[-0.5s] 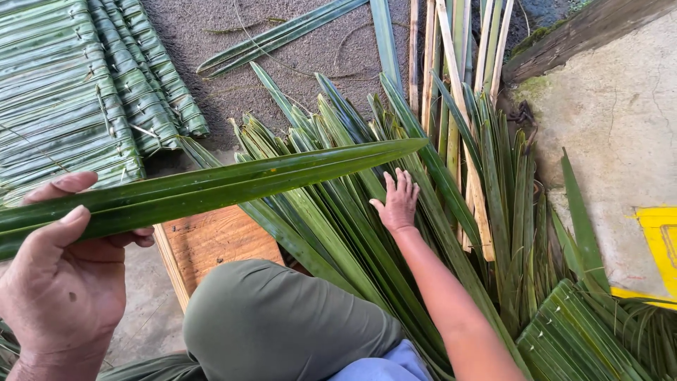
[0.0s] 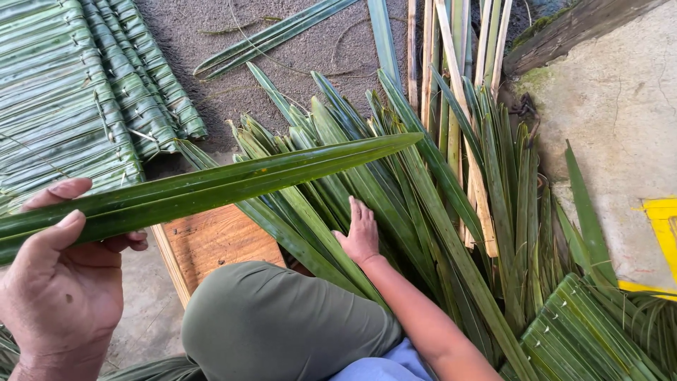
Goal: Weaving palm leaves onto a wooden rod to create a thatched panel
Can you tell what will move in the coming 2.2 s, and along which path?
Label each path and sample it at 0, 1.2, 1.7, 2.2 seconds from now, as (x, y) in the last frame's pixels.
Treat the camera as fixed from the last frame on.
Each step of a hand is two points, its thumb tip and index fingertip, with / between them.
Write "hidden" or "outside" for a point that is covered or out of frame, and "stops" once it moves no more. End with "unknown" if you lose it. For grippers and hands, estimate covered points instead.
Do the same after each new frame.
long glossy dark green palm leaf: (194, 190) (188, 195) (177, 194) (192, 173)
green palm leaf: hidden (360, 232) (363, 231) (418, 186)
left hand: (70, 227)/(77, 188) (81, 222)/(90, 184) (78, 223)/(86, 185) (36, 234)/(28, 193)
right hand: (339, 231)/(351, 196) (331, 221)/(349, 196) (353, 225)/(362, 211) (406, 175)/(404, 159)

